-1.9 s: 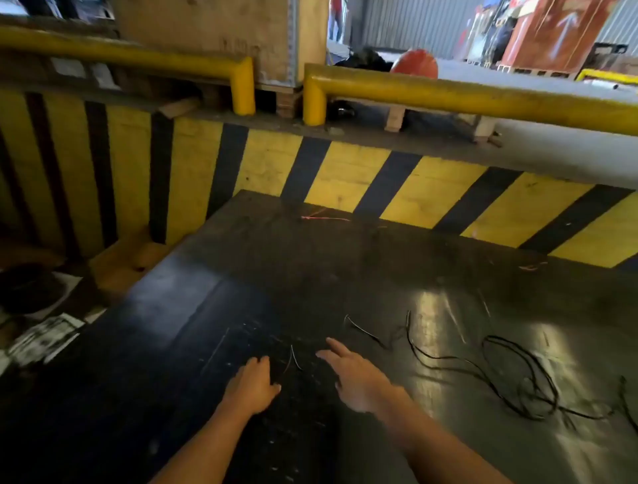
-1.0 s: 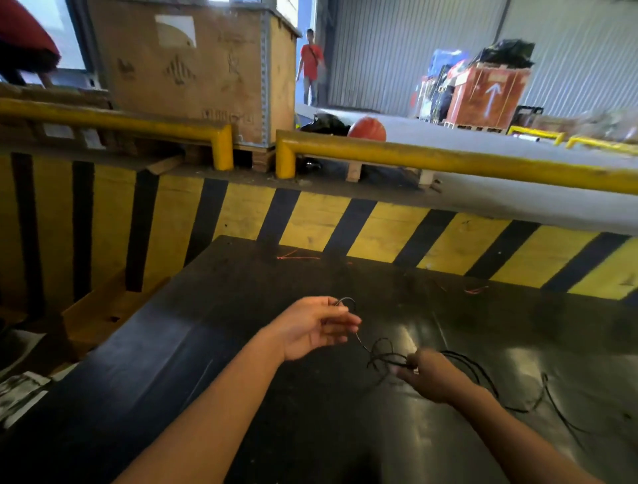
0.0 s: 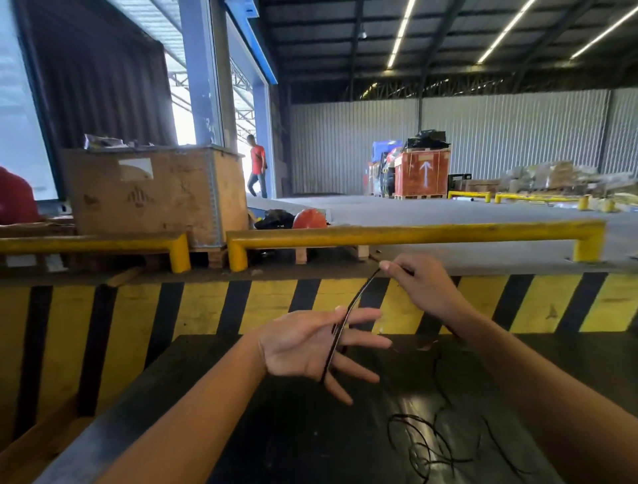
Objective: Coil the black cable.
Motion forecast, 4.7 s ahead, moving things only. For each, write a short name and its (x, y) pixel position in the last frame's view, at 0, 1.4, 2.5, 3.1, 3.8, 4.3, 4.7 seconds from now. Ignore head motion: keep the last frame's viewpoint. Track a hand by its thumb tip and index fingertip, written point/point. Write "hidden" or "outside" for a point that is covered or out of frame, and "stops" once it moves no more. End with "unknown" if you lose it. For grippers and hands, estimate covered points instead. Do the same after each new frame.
black cable: (351, 311) (354, 317) (361, 339) (310, 322) (329, 290) (378, 331) (333, 292)
left hand: (349, 308)/(385, 314) (317, 277)/(333, 268) (360, 332)/(384, 336) (317, 288)/(332, 280) (328, 253)/(347, 243) (389, 292)/(425, 290) (343, 265)/(357, 262)
right hand: (382, 265)/(388, 282) (395, 286)/(408, 300) (401, 257)/(407, 266) (398, 326)/(411, 339) (369, 371)/(375, 382) (393, 299)/(392, 305) (387, 326)/(398, 341)

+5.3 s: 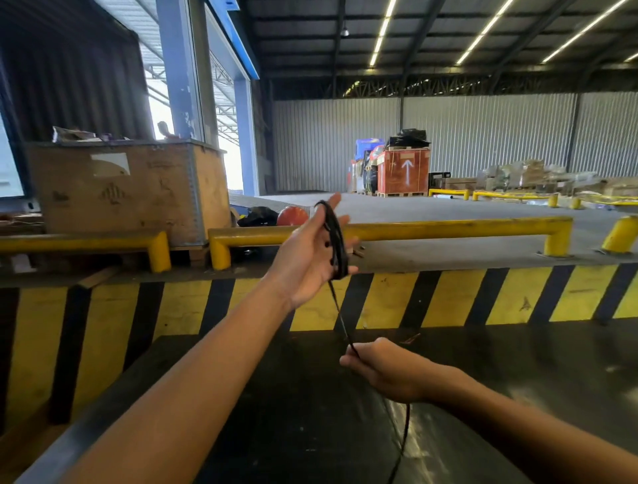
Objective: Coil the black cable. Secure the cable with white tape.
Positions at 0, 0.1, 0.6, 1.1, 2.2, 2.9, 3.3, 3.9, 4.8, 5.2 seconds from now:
black cable: (336, 245) (310, 247) (351, 330) (311, 312) (315, 323) (354, 345) (350, 327) (361, 366) outside outside
left hand: (322, 210)/(342, 196) (305, 218)/(319, 208) (363, 293)/(398, 294) (324, 303)/(321, 323) (323, 298)/(335, 297) (373, 309)/(398, 326) (357, 279)/(347, 308) (374, 299)/(369, 320) outside outside
right hand: (339, 358)/(352, 376) (342, 340)/(354, 358) (363, 288)/(366, 296) (345, 335)/(361, 349) (348, 346)/(353, 357) (375, 309)/(355, 314) (376, 302)/(351, 318) (371, 344)/(361, 360) outside outside

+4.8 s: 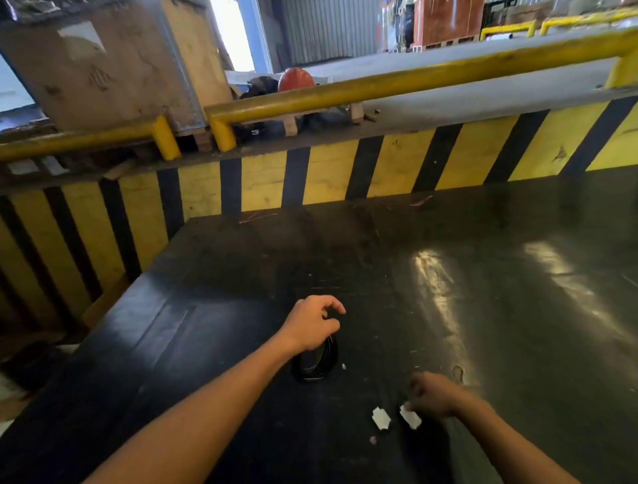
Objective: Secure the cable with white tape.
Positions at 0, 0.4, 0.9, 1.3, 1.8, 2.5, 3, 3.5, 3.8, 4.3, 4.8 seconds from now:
black cable: (315, 357) (328, 356) (341, 270) (331, 238) (283, 220) (271, 206) (266, 212) (269, 208) (274, 201) (278, 206) (272, 198)
black strap with white adhesive pad: (410, 416) (406, 413) (370, 214) (360, 180) (315, 169) (321, 114) (316, 114) (322, 124) (294, 145) (287, 147) (277, 153)
left hand: (334, 320)/(344, 310) (354, 329)/(364, 329) (375, 228)/(379, 223) (359, 196)/(368, 196) (321, 177)/(326, 182) (300, 154)/(307, 165) (290, 162)/(298, 171) (282, 152)/(290, 135) (282, 145)/(293, 126) (286, 151)/(292, 162) (283, 147)/(286, 159)
right hand: (404, 405)/(406, 394) (406, 412)/(416, 421) (379, 213)/(370, 222) (364, 179)/(364, 190) (319, 172)/(311, 170) (341, 93)/(332, 116) (333, 90)/(324, 100) (322, 136)/(320, 120) (292, 155)/(286, 150) (292, 149)/(303, 138) (265, 213)/(267, 173)

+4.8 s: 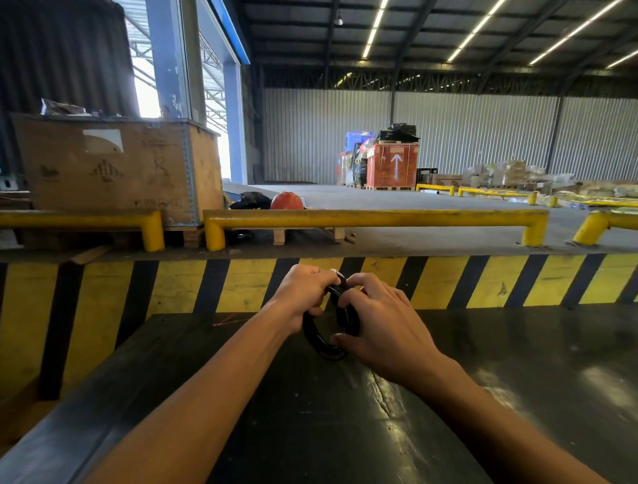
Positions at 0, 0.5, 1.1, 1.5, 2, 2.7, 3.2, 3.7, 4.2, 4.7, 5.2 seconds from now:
black cable: (330, 321) (333, 325) (344, 344) (340, 356) (356, 335) (305, 482) (314, 478) (342, 400) (342, 393) (340, 389) (343, 386)
black strap with white adhesive pad: (340, 282) (348, 280) (360, 303) (359, 320) (381, 312) outside outside (364, 414) (359, 406) stops
black strap with white adhesive pad: hidden hidden hidden hidden hidden outside outside (350, 369) (350, 366) (347, 362) (354, 360)
left hand: (339, 276)/(341, 286) (345, 276)/(348, 287) (353, 281)/(350, 311) (349, 290)/(349, 318) (356, 333)/(356, 321) (317, 463)/(313, 448) (330, 464)/(337, 448) (347, 376)/(359, 373) (350, 372)/(358, 374) (350, 361)/(356, 368) (356, 362)/(356, 369)
right hand: (330, 337)/(333, 299) (348, 298)/(348, 291) (359, 304)/(367, 304) (357, 319)/(353, 328) (383, 308)/(377, 319) outside outside (355, 361)/(356, 361) (356, 370)/(349, 359) (360, 362)/(352, 358) (362, 344)/(360, 353)

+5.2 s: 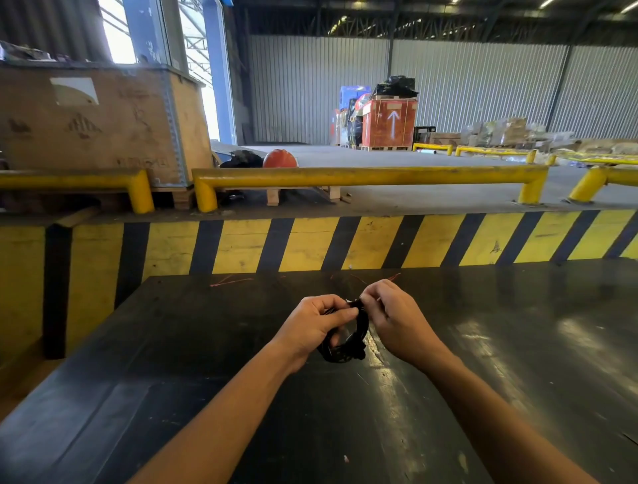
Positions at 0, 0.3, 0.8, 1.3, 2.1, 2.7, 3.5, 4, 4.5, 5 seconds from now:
black cable: (343, 334) (341, 350) (341, 353) (330, 367) (356, 329) (362, 309) (358, 312) (358, 317) (368, 339) (360, 368)
black strap with white adhesive pad: (359, 351) (354, 363) (351, 373) (334, 384) (379, 352) (374, 335) (354, 339) hidden hidden hidden
black strap with white adhesive pad: (357, 304) (371, 296) (375, 295) (373, 309) (372, 310) (380, 296) (374, 303) (372, 310) (378, 327) (376, 349)
left hand: (356, 311)/(356, 318) (359, 326)/(361, 332) (357, 330)/(362, 335) (353, 349)/(357, 352) (355, 305)/(359, 287) (359, 306)/(355, 288) (354, 310)/(346, 275) (366, 320)/(341, 257) (368, 336)/(362, 265) (365, 356)/(365, 289)
right hand: (362, 294)/(360, 303) (381, 279)/(372, 293) (376, 303)/(368, 289) (369, 317)/(372, 312) (360, 315)/(369, 318) (370, 298)/(373, 298) (359, 312)/(378, 323) (368, 321)/(381, 326) (378, 320)/(370, 305) (373, 341)/(373, 343)

